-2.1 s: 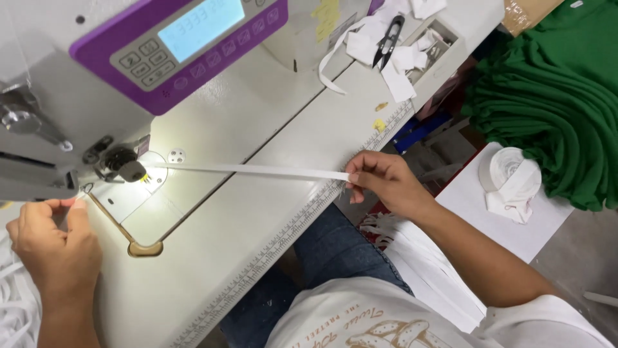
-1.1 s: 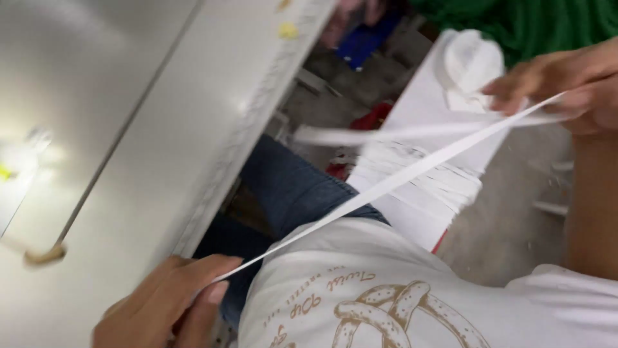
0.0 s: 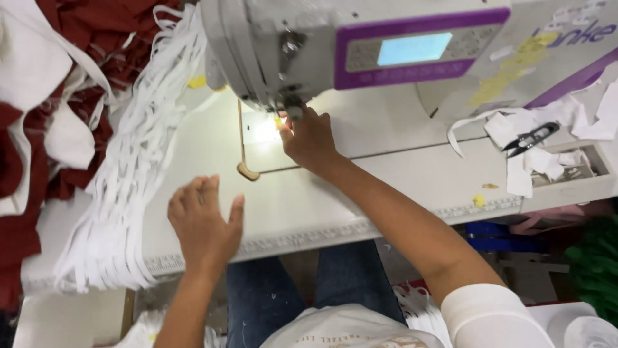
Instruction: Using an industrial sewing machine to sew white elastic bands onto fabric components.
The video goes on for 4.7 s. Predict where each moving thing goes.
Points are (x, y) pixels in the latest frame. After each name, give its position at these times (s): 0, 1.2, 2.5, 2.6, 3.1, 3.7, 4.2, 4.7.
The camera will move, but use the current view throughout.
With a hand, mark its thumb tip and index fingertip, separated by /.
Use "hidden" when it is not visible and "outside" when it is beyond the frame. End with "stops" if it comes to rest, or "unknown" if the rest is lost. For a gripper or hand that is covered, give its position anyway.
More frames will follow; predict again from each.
white elastic band: hidden hidden (367, 125) (366, 126) (341, 126) (349, 124) (328, 112) (312, 112)
left hand: (241, 200)/(216, 180) (266, 116)/(269, 115) (70, 239)/(90, 229) (79, 231)/(89, 225) (133, 183)/(140, 178) (79, 228)/(78, 220) (143, 201)/(148, 195) (175, 189)/(174, 179)
right hand: (286, 128)/(288, 120) (310, 107)/(316, 106) (542, 159)/(534, 169) (535, 154)/(529, 170) (558, 173)/(552, 182) (520, 154)/(528, 146) (181, 207)/(165, 185) (241, 210)/(241, 218)

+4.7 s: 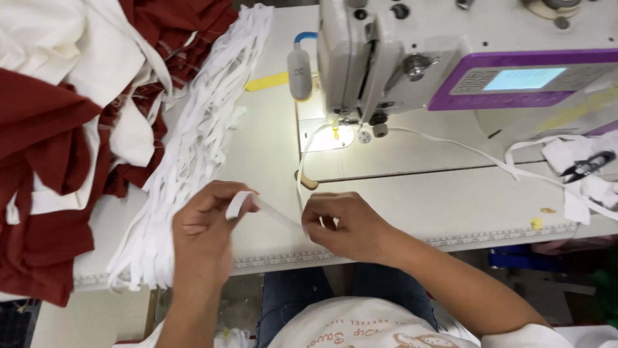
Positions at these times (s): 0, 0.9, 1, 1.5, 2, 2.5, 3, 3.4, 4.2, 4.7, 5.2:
white elastic band: (398, 130) (411, 122) (406, 124) (413, 128) (407, 128) (410, 130) (411, 131) (412, 131) (397, 122) (403, 125) (423, 130)
left hand: (249, 201)/(249, 190) (352, 236)/(354, 240) (349, 235)/(352, 239) (351, 245)/(352, 248) (347, 247)/(347, 252) (340, 251)/(341, 253) (333, 246)/(337, 247) (341, 246)/(342, 244) (335, 214)/(334, 217) (324, 145)/(320, 147) (326, 141)/(319, 140)
right hand: (309, 225)/(310, 233) (371, 226)/(364, 226) (371, 234)/(363, 232) (374, 244)/(366, 236) (371, 248)/(364, 246) (368, 259)/(360, 247) (355, 246)/(348, 237) (353, 242)/(355, 248) (341, 214)/(345, 220) (357, 150)/(356, 144) (347, 155)/(339, 145)

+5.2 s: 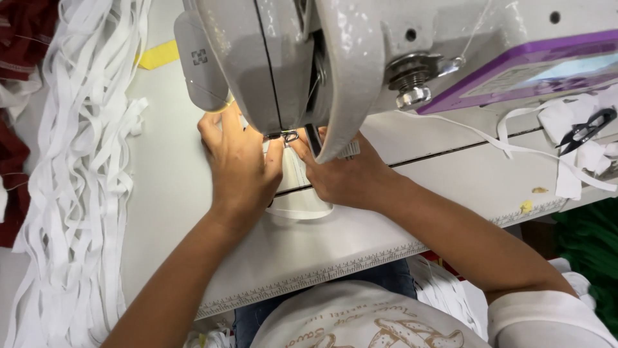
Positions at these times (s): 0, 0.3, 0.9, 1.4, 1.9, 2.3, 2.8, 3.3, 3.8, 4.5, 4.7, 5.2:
white elastic band: (406, 114) (438, 124) (290, 219) (291, 220) (294, 216) (296, 215) (297, 211) (378, 110) (373, 122) (269, 135) (267, 134) (274, 147)
left hand: (276, 136)/(267, 139) (266, 152)/(271, 149) (257, 161)/(265, 168) (269, 158)/(258, 175) (258, 159)/(254, 177) (256, 159)/(257, 175) (255, 157)/(250, 175) (258, 156)/(277, 139) (253, 168)/(263, 165) (96, 257)/(93, 241) (4, 319)/outside outside
right hand: (307, 155)/(295, 142) (310, 161)/(308, 150) (328, 149)/(336, 147) (334, 139)/(343, 138) (338, 148)/(335, 142) (331, 163)/(335, 158) (332, 171)/(340, 164) (317, 150)/(319, 152) (310, 197)/(285, 178) (347, 110)/(352, 106) (378, 120)/(376, 128) (557, 176)/(542, 176)

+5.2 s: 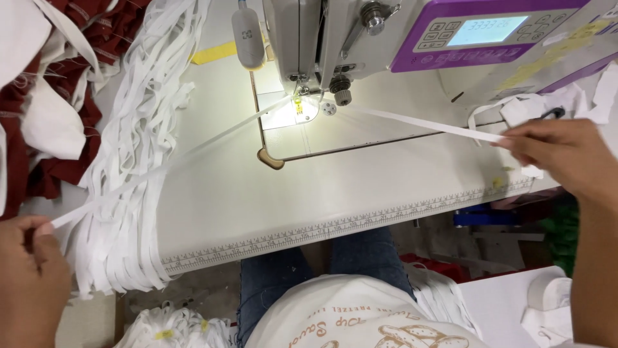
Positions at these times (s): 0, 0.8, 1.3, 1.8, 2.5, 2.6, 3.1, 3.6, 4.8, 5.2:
white elastic band: (285, 102) (345, 117) (271, 95) (283, 93) (286, 94) (286, 94) (284, 95) stops
left hand: (42, 231)/(45, 222) (288, 133)/(280, 136) (397, 213)/(392, 172) (374, 200)/(375, 203) (362, 208)/(365, 213) (366, 212)/(366, 213) (363, 215)/(365, 220) (341, 208)/(348, 207) (331, 211)/(334, 207) (326, 205)/(329, 208)
right hand: (507, 139)/(497, 141) (612, 183)/(598, 166) (443, 216)/(429, 201) (396, 200)/(386, 194) (386, 210)/(381, 201) (387, 209)/(384, 205) (390, 216)/(384, 217) (384, 236)/(371, 209) (344, 207)/(348, 218) (342, 211)/(343, 214)

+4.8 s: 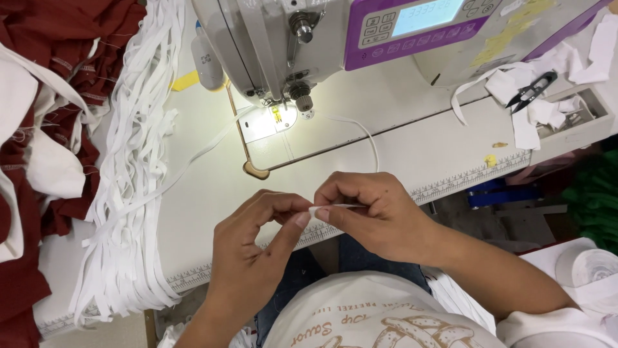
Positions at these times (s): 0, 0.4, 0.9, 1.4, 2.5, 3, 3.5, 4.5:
white elastic band: (241, 115) (240, 113) (241, 112) (238, 111) (208, 130) (208, 129) (208, 130) (213, 123)
left hand: (303, 214)/(307, 210) (300, 209)/(305, 211) (300, 203)/(304, 205) (271, 154)/(269, 154) (275, 132)/(271, 135) (278, 132)/(272, 136) (272, 132)/(264, 137) (262, 135)/(268, 141)
right hand: (317, 209)/(323, 219) (315, 213)/(317, 216) (312, 202)/(316, 207) (324, 147)/(324, 155) (290, 137)/(295, 138) (284, 138)/(289, 139) (296, 135)/(282, 129) (298, 145)/(291, 141)

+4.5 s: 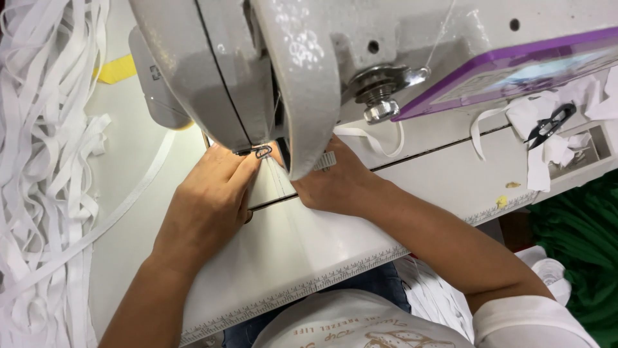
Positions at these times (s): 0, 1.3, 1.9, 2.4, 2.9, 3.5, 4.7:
left hand: (244, 165)/(252, 174) (226, 194)/(252, 166) (221, 181)/(243, 175) (222, 184)/(242, 181) (231, 174)/(249, 167) (228, 173)/(247, 166) (227, 173)/(244, 167)
right hand: (288, 170)/(279, 163) (287, 175)/(280, 154) (314, 150)/(287, 151) (322, 139)/(290, 149) (320, 137)/(289, 147) (286, 173)/(273, 145) (288, 161)/(296, 165)

